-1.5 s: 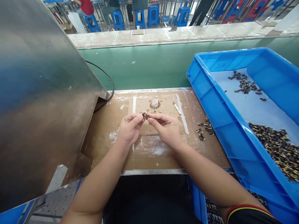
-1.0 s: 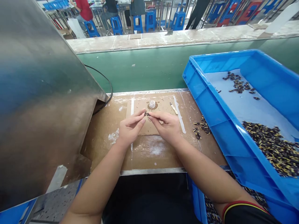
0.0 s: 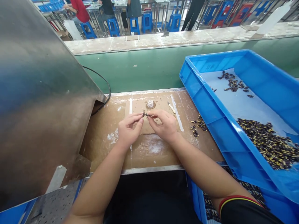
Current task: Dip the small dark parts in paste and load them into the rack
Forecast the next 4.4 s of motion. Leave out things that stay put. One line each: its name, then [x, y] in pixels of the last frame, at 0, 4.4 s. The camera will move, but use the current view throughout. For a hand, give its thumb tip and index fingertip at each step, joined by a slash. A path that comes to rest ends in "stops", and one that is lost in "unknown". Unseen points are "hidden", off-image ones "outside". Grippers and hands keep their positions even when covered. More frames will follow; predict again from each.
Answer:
small black and gold assembled part: [144, 114] [257, 218]
left hand: [143, 121]/[144, 116] [148, 123]/[149, 120]
right hand: [150, 117]/[147, 115] [258, 222]/[249, 214]

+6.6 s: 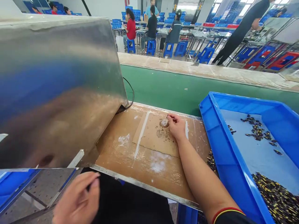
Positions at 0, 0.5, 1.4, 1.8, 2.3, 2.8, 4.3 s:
small black and gold part: [167, 116] [167, 116] [168, 116] [166, 116] [166, 116] [171, 123] [167, 129]
small dark brown piece: hidden [151, 118] [152, 118] [152, 118] [151, 119] [159, 122] [163, 126]
left hand: [94, 184]/[90, 176] [152, 116]/[154, 114] [151, 118]/[154, 115] [151, 118]/[154, 116] [151, 118]/[152, 114] [161, 123]/[158, 121] [164, 125]/[162, 126]
right hand: [168, 117]/[167, 115] [168, 117]/[167, 115] [168, 116]/[168, 114] [166, 117]/[165, 115] [166, 117]/[166, 115] [173, 123]/[173, 122] [168, 134]/[166, 129]

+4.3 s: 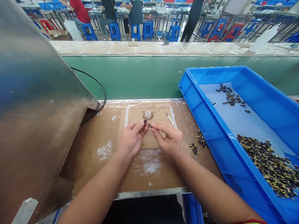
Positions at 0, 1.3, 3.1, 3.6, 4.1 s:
small black and gold part: [149, 125] [151, 123] hidden outside hidden
small dark brown piece: [145, 123] [150, 122] hidden outside hidden
left hand: [145, 122]/[144, 122] [150, 127]/[151, 122] unknown
right hand: [153, 131]/[149, 126] [156, 127]/[152, 124] outside outside outside

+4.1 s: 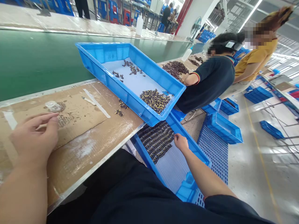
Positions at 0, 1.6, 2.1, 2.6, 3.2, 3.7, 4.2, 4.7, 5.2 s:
small black and gold part: hidden hidden hidden [45, 101] [45, 105] [45, 106] [45, 106] [55, 94] [45, 118]
small dark brown piece: hidden hidden hidden hidden [16, 131] [20, 129] [21, 129] [21, 128] [26, 126]

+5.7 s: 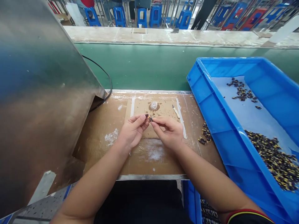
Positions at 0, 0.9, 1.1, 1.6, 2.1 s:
small dark brown piece: [147, 116] [150, 119] [152, 118] [155, 117] [152, 119]
left hand: [147, 116]/[145, 116] [150, 119]/[149, 118] [151, 120]/[152, 116] [156, 126]/[158, 119] [152, 125]/[153, 120]
right hand: [154, 125]/[152, 121] [154, 125]/[152, 123] [156, 123]/[153, 121] [159, 122]/[158, 121] [157, 123]/[155, 123]

